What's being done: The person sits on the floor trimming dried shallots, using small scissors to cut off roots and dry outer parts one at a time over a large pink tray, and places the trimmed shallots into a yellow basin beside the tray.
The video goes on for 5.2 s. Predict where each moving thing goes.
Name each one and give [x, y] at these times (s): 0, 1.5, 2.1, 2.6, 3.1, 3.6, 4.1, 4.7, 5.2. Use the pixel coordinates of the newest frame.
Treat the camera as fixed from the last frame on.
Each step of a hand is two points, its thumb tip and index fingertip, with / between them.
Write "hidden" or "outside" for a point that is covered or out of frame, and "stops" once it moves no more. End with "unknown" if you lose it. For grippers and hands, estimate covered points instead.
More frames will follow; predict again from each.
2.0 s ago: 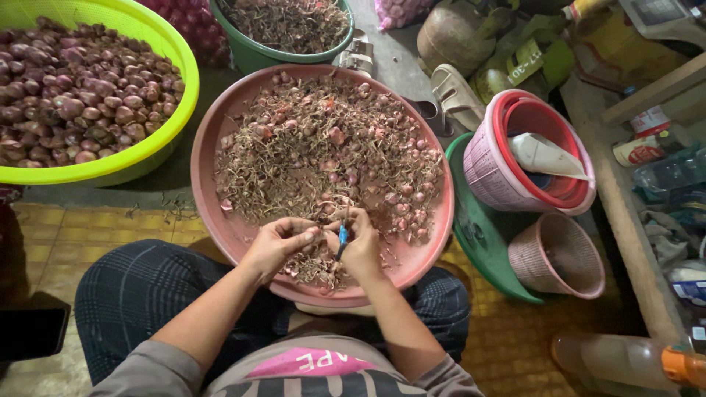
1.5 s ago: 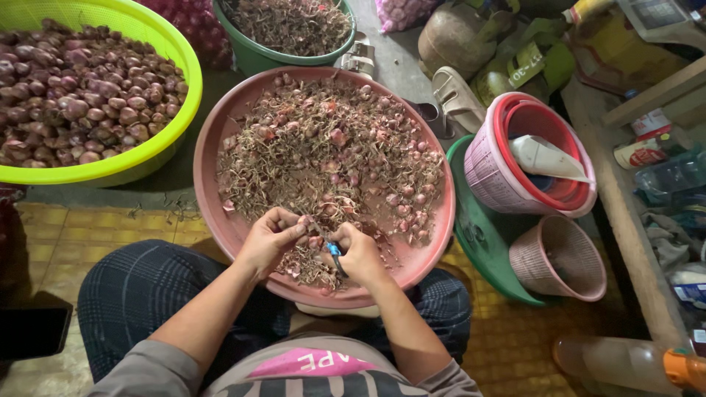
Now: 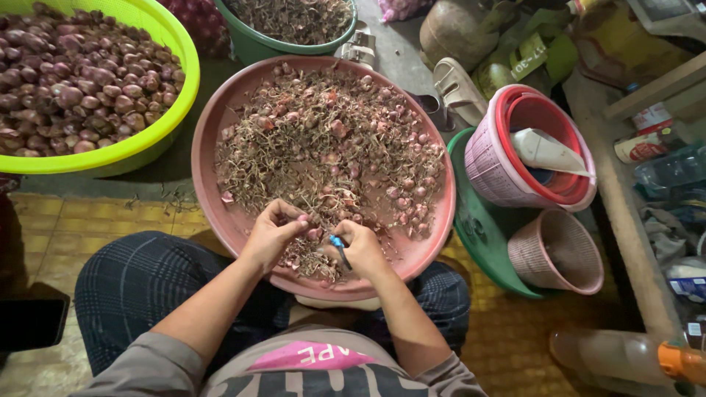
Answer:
small blue and black scissors: [336, 243] [343, 244] [330, 247] [339, 242] [354, 232] [359, 233] [355, 234] [375, 228] [372, 227]
small purple shallot: [303, 219] [315, 229] [309, 223] [309, 225] hidden hidden hidden hidden hidden
left hand: [302, 223]/[294, 218] [318, 235]/[311, 225] [304, 214]/[303, 216] [304, 218]/[304, 216] [200, 114]/[174, 93] [296, 186]/[297, 181] [234, 144]/[229, 141] [305, 238]/[309, 198] [322, 199]/[327, 195]
right hand: [322, 251]/[332, 241] [329, 254]/[343, 241] [315, 255]/[333, 234] [323, 245]/[338, 230] [336, 234]/[346, 224] [342, 235]/[351, 226] [339, 237]/[349, 228] [356, 228]/[364, 221] [355, 227]/[365, 219]

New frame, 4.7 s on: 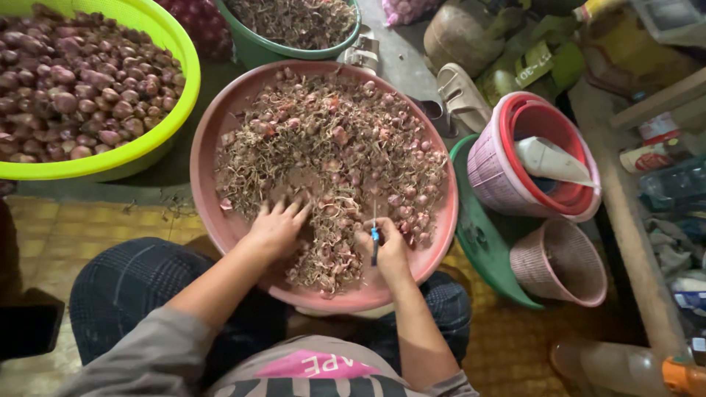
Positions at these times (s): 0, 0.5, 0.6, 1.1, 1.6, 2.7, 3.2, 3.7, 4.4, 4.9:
small blue and black scissors: [375, 234] [372, 233] [372, 234] [347, 250] [343, 251] [343, 252] [348, 240] [341, 252] [345, 247] [374, 234]
small purple shallot: hidden hidden hidden [303, 198] [316, 226] [316, 235] [323, 230] [309, 223] [308, 229] hidden
left hand: [305, 243]/[309, 203] [322, 204]/[327, 200] [320, 202]/[323, 198] [294, 197]/[296, 198] [305, 215]/[306, 217] [314, 230]/[317, 228] [316, 236]/[323, 219] [304, 222]/[304, 211] [302, 225]/[302, 219] [313, 245]/[313, 237]
right hand: [356, 233]/[365, 226] [356, 232]/[365, 225] [355, 234]/[365, 225] [329, 257]/[336, 242] [327, 260]/[333, 247] [330, 261]/[336, 251] [328, 241]/[342, 222] [323, 259]/[342, 233] [330, 249]/[343, 234] [355, 236]/[367, 223]

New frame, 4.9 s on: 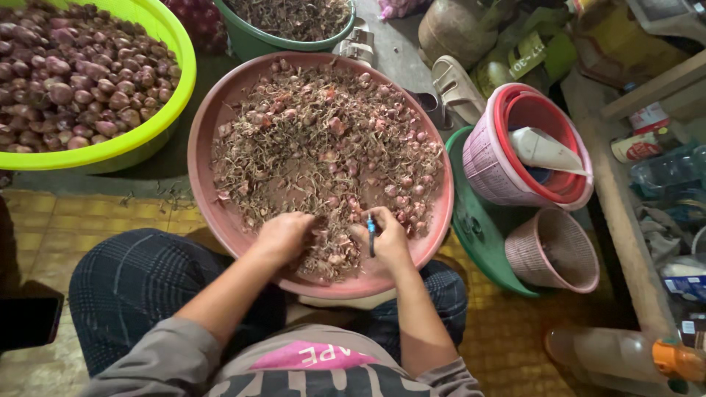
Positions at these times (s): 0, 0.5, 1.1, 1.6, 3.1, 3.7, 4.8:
small blue and black scissors: [371, 226] [362, 230] [346, 225] [347, 223] [339, 223] [332, 235] [371, 222]
small purple shallot: hidden hidden [325, 233] [321, 221] [318, 212] [313, 209] hidden
left hand: [311, 238]/[311, 230] [300, 222]/[304, 218] [326, 235]/[322, 230] [326, 221]/[322, 221] [315, 211]/[317, 208] [311, 204]/[312, 200] [308, 201]/[313, 197]
right hand: [352, 228]/[364, 216] [343, 233]/[356, 219] [326, 223]/[338, 210] [327, 228]/[335, 206] [328, 221]/[340, 204] [320, 241]/[335, 227] [353, 221]/[364, 211]

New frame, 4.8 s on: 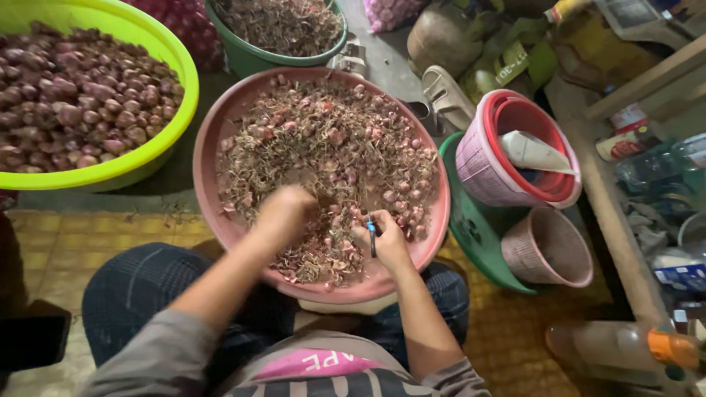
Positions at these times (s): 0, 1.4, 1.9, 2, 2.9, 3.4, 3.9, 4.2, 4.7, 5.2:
small blue and black scissors: [371, 228] [363, 242] [366, 234] [361, 243] [358, 219] [358, 224] [356, 238] [344, 252] [362, 227] [325, 220]
small purple shallot: hidden hidden hidden hidden hidden [334, 227] [319, 220] [321, 221] hidden hidden
left hand: [309, 211]/[313, 207] [327, 233]/[326, 228] [327, 232]/[328, 228] [324, 228]/[324, 224] [302, 221]/[305, 215] [328, 227]/[330, 223] [315, 216]/[318, 213] [314, 218]/[312, 215] [303, 215]/[304, 218] [312, 214]/[315, 211]
right hand: [353, 228]/[363, 218] [345, 249]/[354, 230] [348, 238]/[361, 223] [343, 249]/[361, 230] [351, 215]/[358, 199] [338, 228]/[349, 208] [336, 244]/[353, 222] [330, 259]/[349, 237] [343, 230]/[358, 212] [316, 217]/[325, 195]

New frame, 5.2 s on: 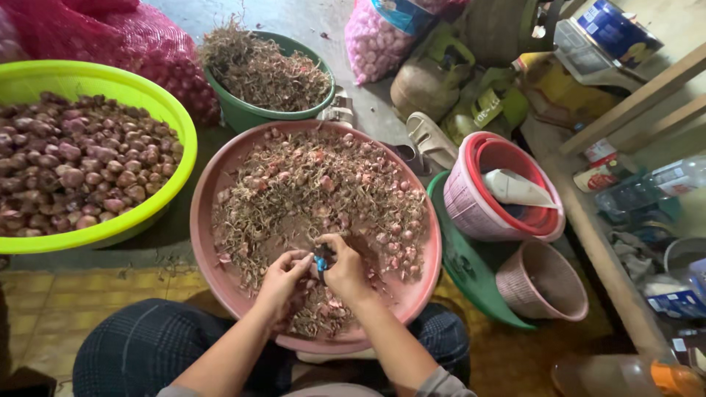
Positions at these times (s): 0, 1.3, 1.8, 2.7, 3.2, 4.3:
small blue and black scissors: [320, 264] [338, 275] [347, 280] [364, 274] [333, 277] [337, 288]
left hand: [307, 257]/[310, 255] [312, 263]/[310, 258] [305, 258]/[306, 252] [316, 292]/[321, 286] [310, 279]/[310, 274] [299, 273]/[301, 265]
right hand: [311, 261]/[319, 238] [321, 279]/[337, 254] [328, 286]/[345, 264] [346, 280]/[358, 265] [315, 281]/[326, 259] [320, 297]/[335, 279]

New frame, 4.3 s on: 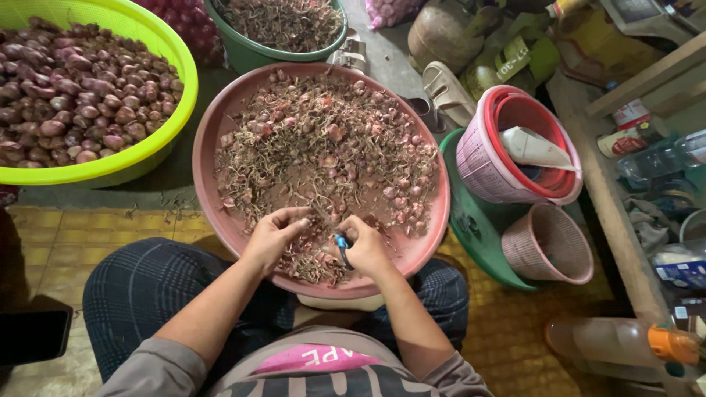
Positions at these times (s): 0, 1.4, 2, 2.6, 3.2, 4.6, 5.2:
small blue and black scissors: [341, 241] [336, 215] [334, 239] [330, 229] [329, 241] [382, 204] [358, 205]
right hand: [324, 249]/[339, 233] [324, 214]/[333, 196] [321, 250]/[335, 227] [315, 235]/[328, 209] [316, 251]/[333, 227] [362, 205]/[374, 189] [350, 199]/[354, 184]

